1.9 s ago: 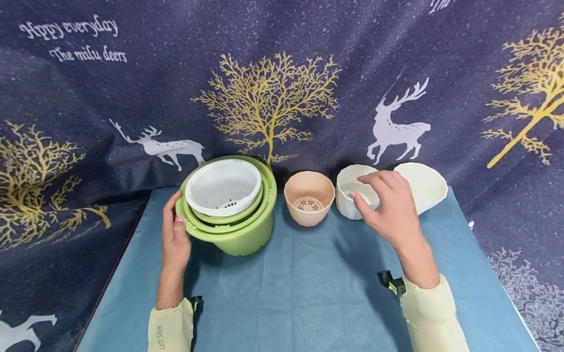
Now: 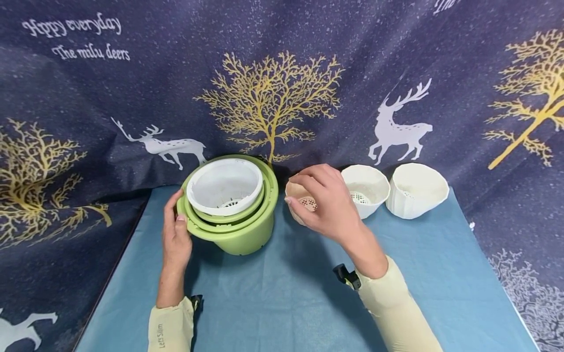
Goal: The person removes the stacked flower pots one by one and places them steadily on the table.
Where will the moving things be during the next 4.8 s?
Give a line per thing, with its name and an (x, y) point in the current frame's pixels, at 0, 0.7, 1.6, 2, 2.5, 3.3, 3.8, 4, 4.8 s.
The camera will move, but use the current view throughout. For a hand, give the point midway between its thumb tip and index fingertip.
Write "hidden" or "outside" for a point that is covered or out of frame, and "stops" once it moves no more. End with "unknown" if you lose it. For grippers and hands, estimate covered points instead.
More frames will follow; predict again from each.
right hand: (287, 190) (254, 196) (233, 205) (231, 213) (234, 216) (237, 218) (239, 218) (238, 216) (237, 210)

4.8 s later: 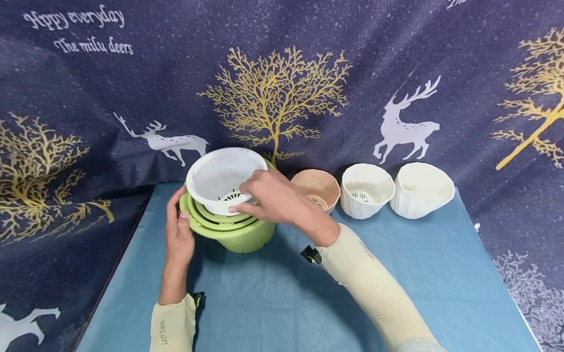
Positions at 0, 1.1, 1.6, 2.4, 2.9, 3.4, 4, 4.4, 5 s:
white round plastic flower pot: (227, 181) (226, 171) (229, 164) (243, 164) (254, 167) (271, 177) (294, 187) (308, 200) (314, 219)
right hand: (241, 208) (242, 196) (246, 190) (261, 194) (273, 201) (289, 217) (309, 229) (325, 242) (328, 261)

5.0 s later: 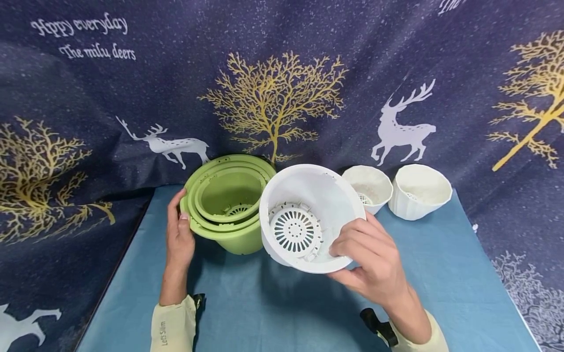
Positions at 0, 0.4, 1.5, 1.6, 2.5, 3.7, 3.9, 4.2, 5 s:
white round plastic flower pot: (311, 218) (317, 229) (308, 249) (308, 250) (303, 257) stops
right hand: (325, 259) (332, 271) (323, 286) (323, 287) (319, 292) (314, 286) (313, 287) (306, 287) (309, 270)

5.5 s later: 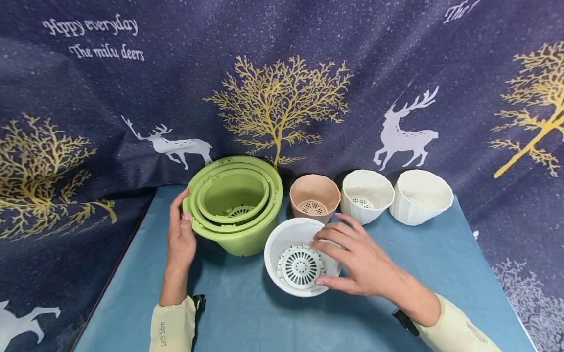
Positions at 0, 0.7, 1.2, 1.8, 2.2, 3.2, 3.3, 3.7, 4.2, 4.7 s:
right hand: (311, 263) (301, 252) (288, 239) (275, 225) (261, 219) (243, 226) (242, 227) (241, 226) (241, 227) (243, 230)

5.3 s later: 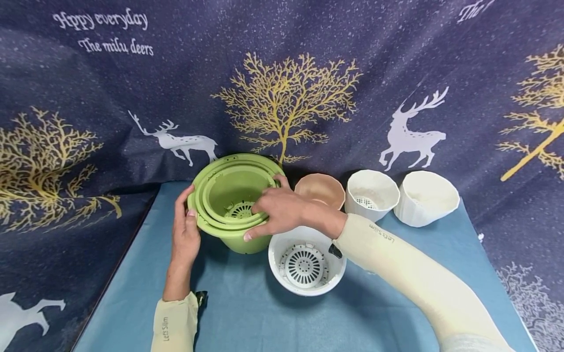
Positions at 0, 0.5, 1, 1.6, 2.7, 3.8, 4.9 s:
small green plastic flower pot: (239, 194) (239, 193) (241, 193) (241, 192) (240, 187) (242, 180) (252, 171)
right hand: (252, 232) (251, 231) (252, 232) (253, 232) (255, 221) (259, 214) (271, 205)

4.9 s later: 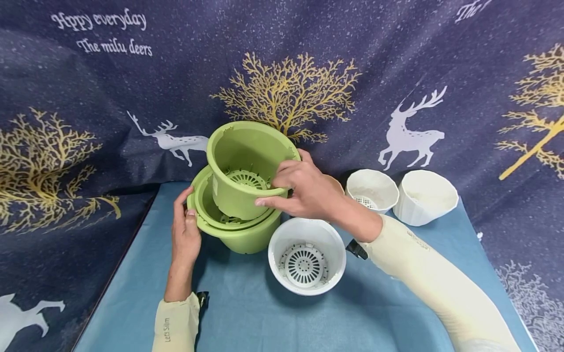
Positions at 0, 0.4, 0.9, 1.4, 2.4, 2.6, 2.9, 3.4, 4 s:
small green plastic flower pot: (251, 171) (260, 170) (274, 170) (290, 172) (339, 181) (350, 185) (361, 190) (375, 198) (386, 210)
right hand: (270, 204) (278, 204) (293, 209) (306, 217) (357, 239) (366, 243) (377, 247) (387, 255) (394, 262)

